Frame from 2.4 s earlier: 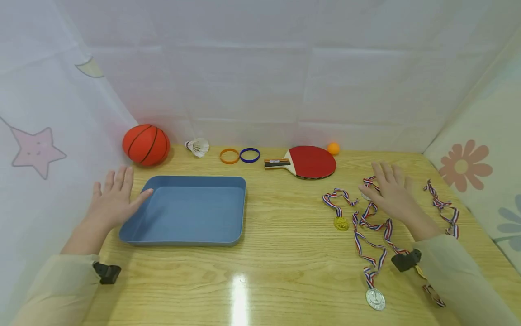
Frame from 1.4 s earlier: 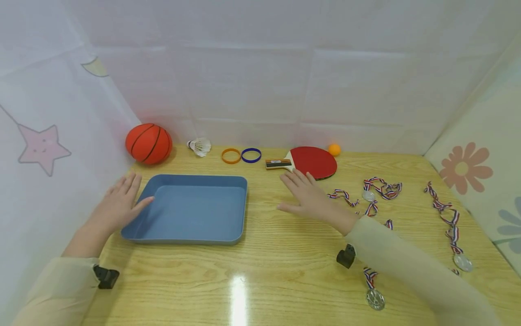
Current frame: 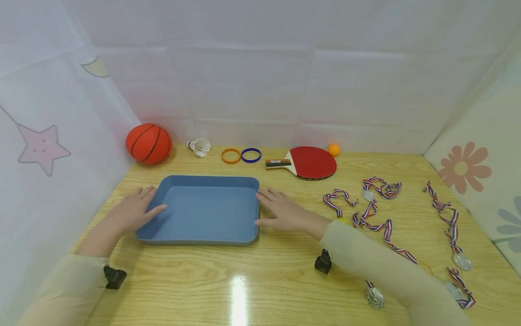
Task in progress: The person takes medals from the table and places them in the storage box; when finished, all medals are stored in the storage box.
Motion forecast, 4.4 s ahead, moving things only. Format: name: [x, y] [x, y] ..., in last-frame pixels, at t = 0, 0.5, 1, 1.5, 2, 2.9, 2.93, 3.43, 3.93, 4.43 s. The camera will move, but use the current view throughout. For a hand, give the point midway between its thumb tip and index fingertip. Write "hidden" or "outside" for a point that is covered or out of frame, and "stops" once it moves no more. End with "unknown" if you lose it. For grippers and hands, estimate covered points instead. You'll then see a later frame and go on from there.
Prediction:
blue plastic storage tray: [202, 210] [231, 212] [260, 215] [266, 216] stops
silver medal with striped ribbon: [368, 196] [368, 196] [368, 196] [368, 196] [368, 195] [367, 195] [367, 195] [371, 194] [382, 176] [398, 153]
left hand: [155, 198] [180, 201] [205, 205] unknown
right hand: [249, 208] [278, 211] [306, 213] [313, 214] [329, 193] [360, 194] stops

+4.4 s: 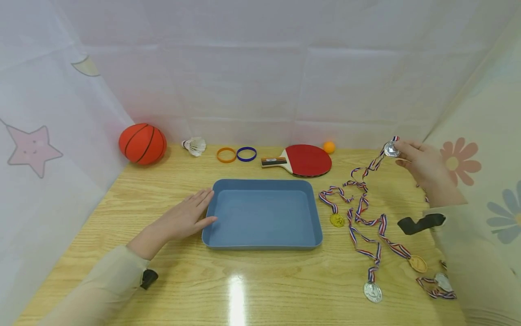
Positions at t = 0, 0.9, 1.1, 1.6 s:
silver medal with striped ribbon: [392, 149] [364, 134] [349, 133] [291, 136]
right hand: [387, 145] [360, 128] [345, 126] [290, 127]

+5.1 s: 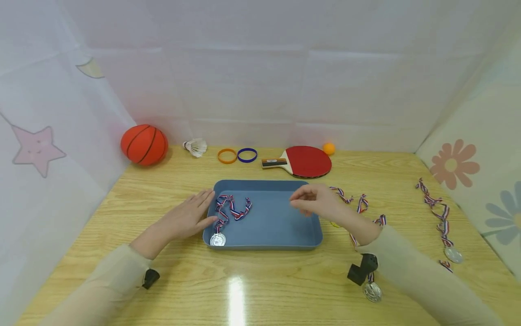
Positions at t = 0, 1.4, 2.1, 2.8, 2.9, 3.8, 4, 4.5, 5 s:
gold medal with striped ribbon: [335, 224] [338, 219] [343, 207] [361, 175] [365, 169] [331, 162] [313, 167] [273, 174] [247, 201]
right hand: [285, 204] [330, 219] [334, 204] [356, 173] [359, 167] [326, 158] [306, 162] [264, 170] [238, 197]

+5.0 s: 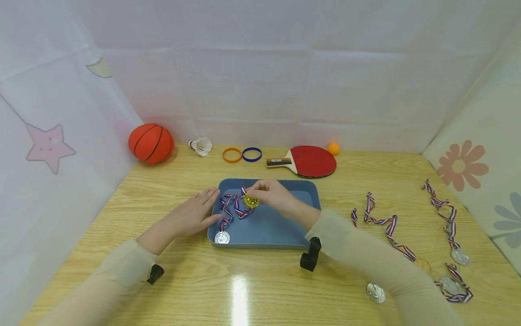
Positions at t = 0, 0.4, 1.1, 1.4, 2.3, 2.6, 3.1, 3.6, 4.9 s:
gold medal with striped ribbon: [252, 200] [247, 220] [240, 237] stops
silver medal with striped ribbon: [375, 292] [375, 292] [375, 292] [375, 292] [375, 292] [375, 292] [375, 292] [375, 292] [381, 283]
right hand: [242, 196] [237, 215] [238, 234] [238, 236] [250, 224] [281, 209] [335, 218] [371, 244] [369, 250]

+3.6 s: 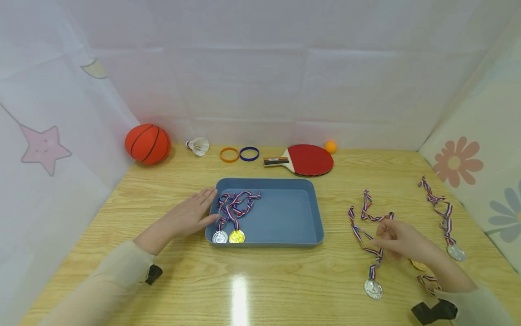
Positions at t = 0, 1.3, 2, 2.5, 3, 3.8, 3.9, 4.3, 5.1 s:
silver medal with striped ribbon: [373, 289] [377, 279] [376, 240] [353, 218] [309, 218] [260, 236] [258, 236] [257, 233] [255, 238]
right hand: [367, 241] [366, 247] [368, 207] [343, 182] [297, 186] [251, 200] [250, 201] [248, 203] [246, 213]

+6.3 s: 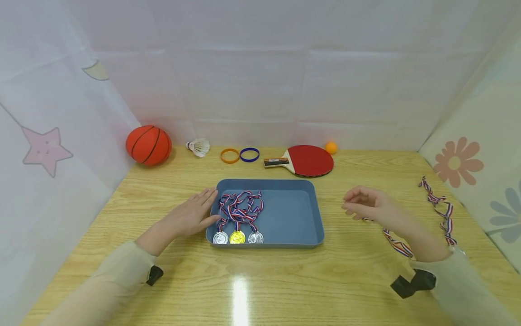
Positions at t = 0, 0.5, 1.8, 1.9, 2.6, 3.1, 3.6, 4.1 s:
bronze medal with striped ribbon: [420, 262] [420, 262] [422, 256] [419, 252] [415, 208] [404, 174] [387, 138] hidden
right hand: [338, 204] [394, 227] [411, 244] [410, 241] [402, 199] [394, 162] [380, 123] unknown

